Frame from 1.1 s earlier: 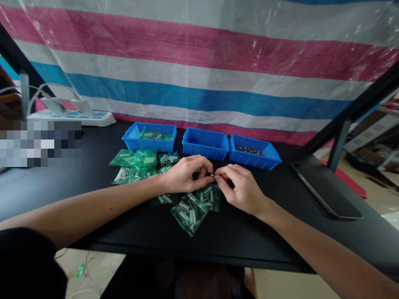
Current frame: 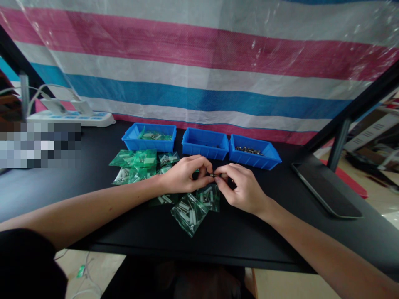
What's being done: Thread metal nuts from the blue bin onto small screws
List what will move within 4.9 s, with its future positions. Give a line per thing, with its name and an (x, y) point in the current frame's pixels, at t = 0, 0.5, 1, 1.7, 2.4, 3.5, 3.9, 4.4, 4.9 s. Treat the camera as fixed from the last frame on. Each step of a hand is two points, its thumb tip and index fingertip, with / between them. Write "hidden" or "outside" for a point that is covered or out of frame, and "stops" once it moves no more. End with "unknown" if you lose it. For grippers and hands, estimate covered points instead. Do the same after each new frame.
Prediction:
small green bag of metal parts: (209, 198) (209, 198) (209, 198) (209, 198) (209, 198) (209, 198) (209, 198) (209, 198) (204, 181)
left hand: (212, 178)/(210, 174) (213, 180)/(210, 176) (212, 180)/(211, 175) (211, 178)/(210, 174) (212, 178)/(209, 174) (211, 176)/(209, 171) (210, 180)/(212, 172) (211, 183)/(210, 180) (203, 169)/(204, 170)
right hand: (218, 178)/(214, 177) (216, 178)/(215, 183) (217, 177)/(218, 183) (217, 176)/(216, 176) (217, 175)/(217, 179) (218, 173)/(216, 175) (224, 170)/(225, 176) (251, 148)/(253, 146) (233, 178)/(232, 180)

